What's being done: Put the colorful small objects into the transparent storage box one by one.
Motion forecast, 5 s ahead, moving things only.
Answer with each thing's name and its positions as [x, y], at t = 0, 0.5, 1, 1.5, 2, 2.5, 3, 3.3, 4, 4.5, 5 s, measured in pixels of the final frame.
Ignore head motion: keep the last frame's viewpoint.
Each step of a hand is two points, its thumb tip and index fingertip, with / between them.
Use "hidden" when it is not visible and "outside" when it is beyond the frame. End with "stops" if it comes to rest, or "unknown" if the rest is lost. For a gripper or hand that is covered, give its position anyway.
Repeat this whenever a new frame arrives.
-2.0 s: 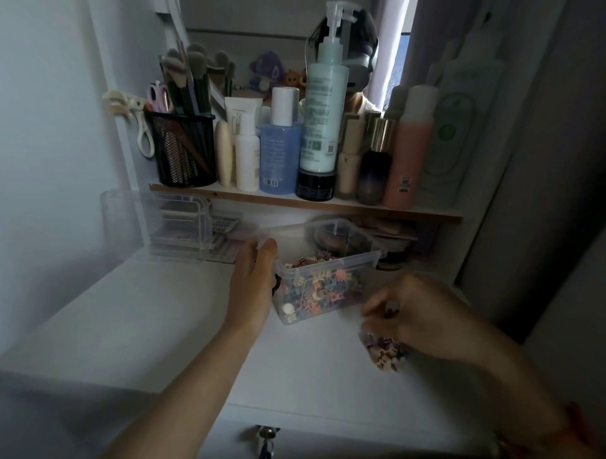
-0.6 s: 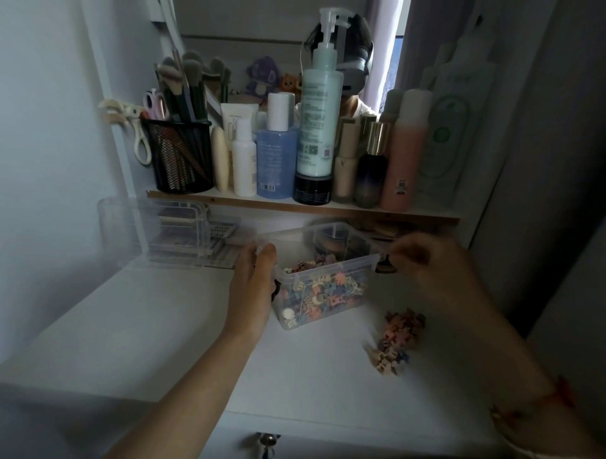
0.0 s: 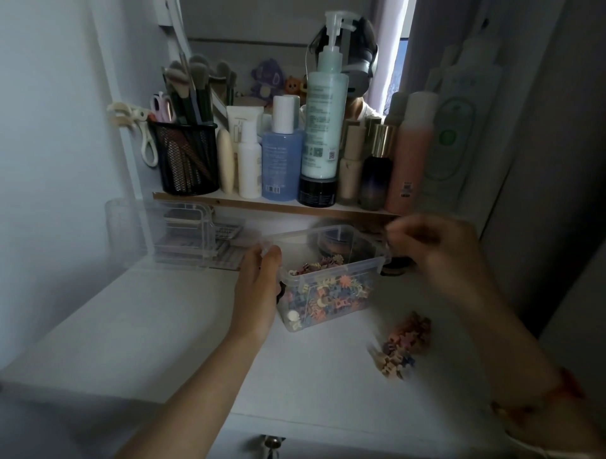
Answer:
right hand: [384, 233]/[382, 231] [410, 303]/[391, 300] [371, 229]/[364, 215] [393, 290]/[386, 293] [392, 268]/[392, 269] [381, 230]/[380, 230] [398, 309]/[384, 304] [383, 319]/[371, 325] [370, 256]/[363, 247] [369, 255]/[362, 258] [376, 321]/[367, 323]

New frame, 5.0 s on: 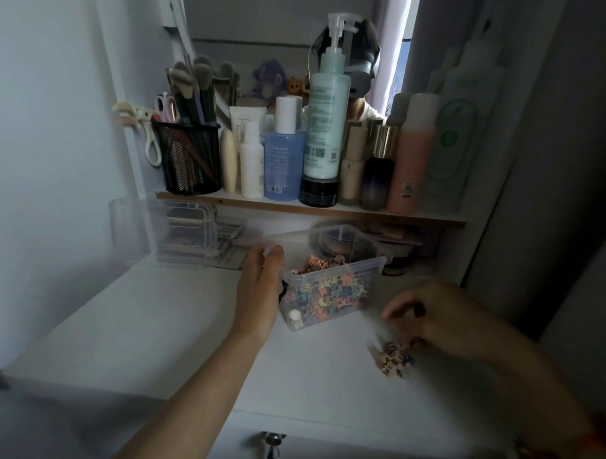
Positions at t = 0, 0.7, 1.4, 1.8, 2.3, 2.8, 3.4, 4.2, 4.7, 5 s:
small cream star hair clip: hidden hidden hidden [393, 328] [393, 328] [365, 254] hidden hidden hidden hidden
right hand: [377, 320]/[369, 323] [363, 249]/[359, 253] [413, 310]/[397, 313] [376, 238]/[367, 229] [378, 258]/[379, 261] [356, 258]/[355, 254] [424, 320]/[404, 329] [405, 323]/[397, 320] [371, 241]/[361, 232] [402, 318]/[405, 319]

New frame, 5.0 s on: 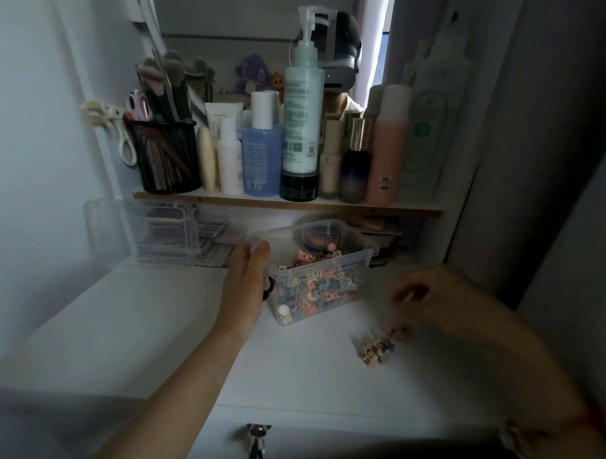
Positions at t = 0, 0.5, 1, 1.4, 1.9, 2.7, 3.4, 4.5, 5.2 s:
small pale pink hair clip: hidden [398, 336] [400, 331] [347, 230] hidden hidden hidden hidden hidden
right hand: [382, 306]/[383, 307] [349, 211]/[343, 206] [400, 316]/[386, 319] [351, 222]/[343, 218] [387, 313]/[378, 315] [366, 324]/[355, 327] [366, 322]/[362, 318] [377, 350]/[372, 338] [370, 347]/[353, 345]

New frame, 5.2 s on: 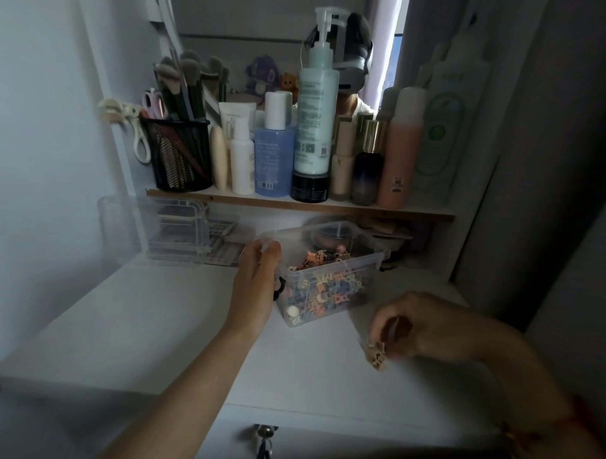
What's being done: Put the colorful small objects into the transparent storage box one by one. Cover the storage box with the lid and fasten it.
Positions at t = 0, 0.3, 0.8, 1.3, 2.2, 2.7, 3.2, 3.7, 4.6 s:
transparent storage box: [324, 278] [324, 278] [324, 278] [323, 280] [295, 284] [193, 295] stops
transparent box lid: [154, 231] [154, 231] [154, 231] [154, 231] [154, 231] [162, 221] [158, 214] [177, 230] [195, 257]
small beige hair clip: [378, 361] [378, 361] [377, 355] [311, 242] hidden hidden hidden hidden hidden
small tan hair clip: [380, 346] [354, 229] hidden hidden hidden hidden hidden hidden hidden
left hand: [273, 239]/[281, 246] [271, 238]/[280, 244] [273, 238]/[282, 241] [274, 239]/[282, 241] [243, 248]/[251, 250] [115, 231]/[139, 237] [96, 211]/[99, 204] [94, 199]/[93, 230] [128, 242]/[130, 275]
right hand: [380, 351]/[363, 349] [347, 237]/[344, 228] [356, 354]/[352, 346] [300, 227]/[304, 222] [329, 215]/[331, 214] [214, 208]/[226, 215] [178, 205]/[197, 207] [220, 199]/[247, 231] [233, 234]/[255, 255]

